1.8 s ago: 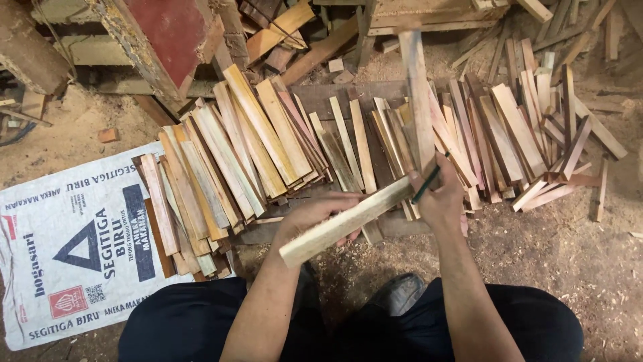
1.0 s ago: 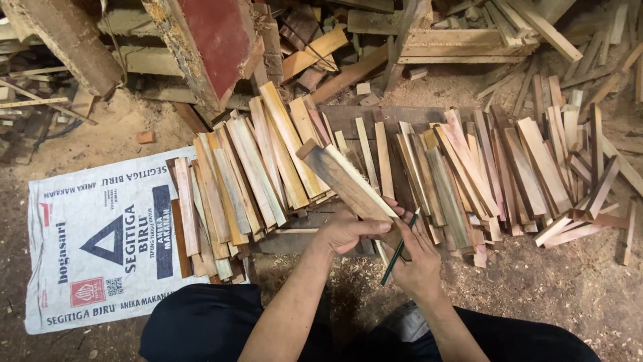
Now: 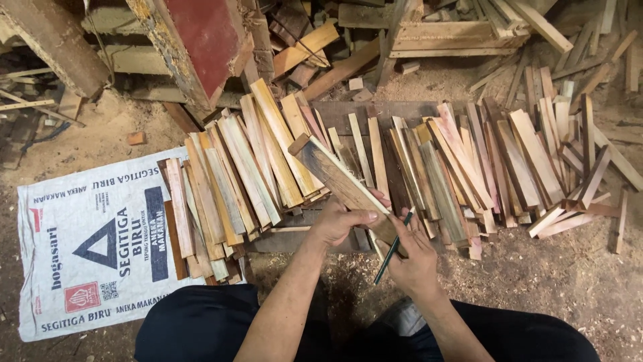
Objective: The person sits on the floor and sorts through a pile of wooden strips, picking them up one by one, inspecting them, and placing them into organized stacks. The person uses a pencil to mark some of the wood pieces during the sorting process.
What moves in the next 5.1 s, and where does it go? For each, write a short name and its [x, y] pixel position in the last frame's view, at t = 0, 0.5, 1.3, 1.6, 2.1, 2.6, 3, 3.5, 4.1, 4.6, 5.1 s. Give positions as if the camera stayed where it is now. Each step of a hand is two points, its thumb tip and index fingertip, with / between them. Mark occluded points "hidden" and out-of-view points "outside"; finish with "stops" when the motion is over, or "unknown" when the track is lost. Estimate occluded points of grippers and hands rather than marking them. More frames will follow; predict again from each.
dark green pencil: [394, 247] [416, 209] [446, 238] [461, 238] [415, 201] [437, 234] [438, 245] [367, 247] [368, 244] [444, 259] [418, 236]
gray-stained wooden template with end block: [349, 193] [351, 189] [322, 186] [317, 181] [338, 183] [331, 182] [316, 164] [319, 167] [322, 164] [309, 159] [320, 165]
pale cream wooden strip: [357, 184] [358, 181] [321, 177] [319, 176] [342, 174] [333, 176] [320, 167] [324, 167] [325, 163] [315, 163] [324, 169]
left hand: [375, 218]/[378, 194] [386, 244]/[390, 223] [347, 200]/[350, 177] [338, 194]/[339, 171] [376, 226]/[350, 177] [352, 193]/[353, 177] [342, 172]/[342, 176] [354, 180]/[350, 182] [355, 176]/[349, 183] [332, 162]/[330, 168] [348, 175]/[345, 179]
right hand: [381, 242]/[392, 217] [388, 181]/[370, 181] [408, 217]/[396, 219] [430, 220]/[416, 231] [378, 182]/[368, 188] [423, 205]/[404, 203] [423, 217]/[408, 206] [357, 237]/[370, 218] [356, 232]/[370, 214] [412, 226]/[395, 222] [395, 211]/[383, 210]

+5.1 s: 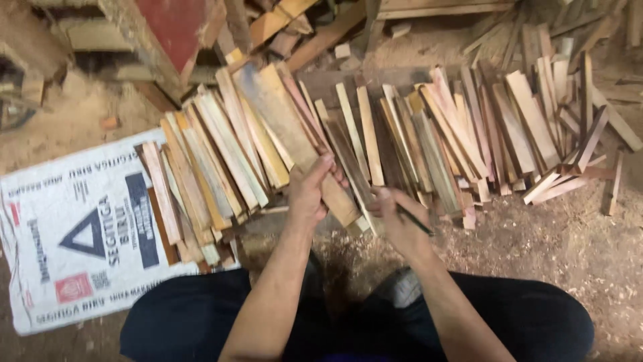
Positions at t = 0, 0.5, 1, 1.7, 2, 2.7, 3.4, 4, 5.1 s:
dark green pencil: [406, 213] [373, 212] [326, 192] [301, 207] [384, 202] [391, 210] [417, 221] [412, 222] [407, 198]
gray-stained wooden template with end block: [296, 146] [317, 160] [236, 164] [258, 150] [366, 140] [376, 151] [404, 145] [405, 147] [395, 119]
pale cream wooden strip: [306, 148] [330, 154] [286, 148] [223, 161] stops
greenish-tan wooden strip: [351, 173] [351, 173] [351, 173] [351, 173] [351, 173] [351, 173] [358, 173] [354, 167] [360, 194]
left hand: [328, 155]/[325, 158] [350, 176]/[329, 164] [255, 172]/[237, 166] [270, 162]/[262, 153] [349, 176]/[349, 167] [347, 184]/[349, 178] [364, 200]/[357, 184] [359, 190]/[357, 180] [368, 192]/[363, 179]
right hand: [381, 189]/[369, 189] [354, 198]/[348, 195] [307, 188]/[305, 183] [280, 205]/[285, 179] [361, 199]/[378, 185] [391, 196]/[389, 200] [395, 206]/[418, 189] [389, 206]/[417, 189] [380, 186]/[396, 171]

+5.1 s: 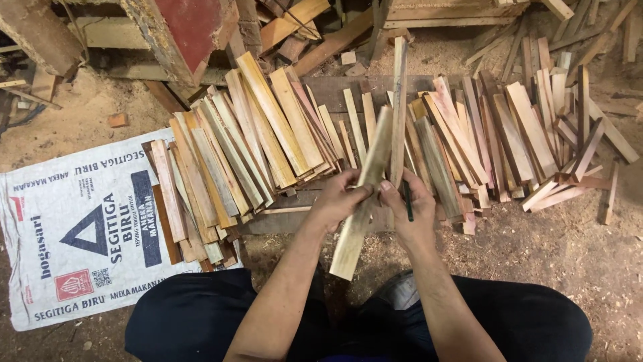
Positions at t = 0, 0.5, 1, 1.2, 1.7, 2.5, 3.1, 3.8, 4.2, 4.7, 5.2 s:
dark green pencil: [407, 197] [410, 191] [390, 214] [384, 220] [380, 222] [396, 181] [393, 178] [417, 217] [423, 217] [388, 218] [325, 191]
gray-stained wooden template with end block: [398, 121] [407, 140] [362, 147] [353, 157] [341, 166] [336, 157] [339, 166] [299, 155] [294, 157] [318, 164] [249, 170]
greenish-tan wooden strip: [362, 193] [364, 203] [338, 159] [338, 164] [351, 164] [348, 149] [350, 156] [304, 149] [301, 151] [332, 158] [292, 156]
left hand: [370, 190]/[365, 178] [378, 174]/[379, 164] [330, 157]/[334, 155] [364, 194]/[360, 180] [365, 197]/[365, 176] [377, 212]/[376, 194] [382, 223]/[380, 210] [332, 178]/[328, 152] [320, 173]/[316, 150] [345, 183]/[334, 162] [261, 170]/[255, 167]
right hand: [382, 184]/[397, 171] [386, 183]/[393, 182] [369, 203]/[387, 187] [362, 210]/[381, 189] [365, 217]/[380, 200] [379, 155]/[355, 145] [370, 144]/[351, 143] [391, 196]/[378, 198] [392, 197]/[379, 209] [355, 198]/[354, 200] [303, 188]/[305, 182]

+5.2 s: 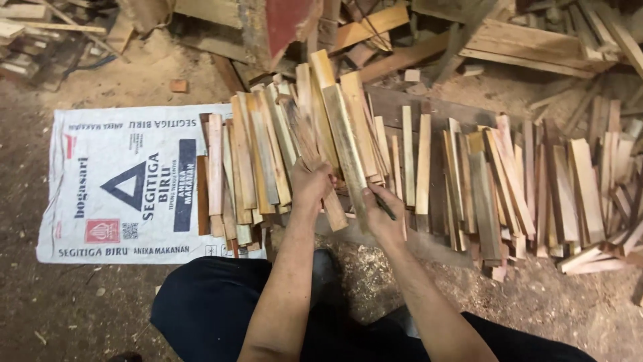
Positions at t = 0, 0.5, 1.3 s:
dark green pencil: [382, 202] [347, 197] [415, 240]
gray-stained wooden template with end block: [312, 161] [306, 159] [381, 165]
greenish-tan wooden strip: [347, 156] [297, 137] [297, 137]
left hand: [325, 164]/[318, 159] [313, 156]/[313, 156] [389, 168]/[388, 165]
right hand: [361, 193]/[364, 187] [331, 182]/[330, 176] [424, 228]/[422, 225]

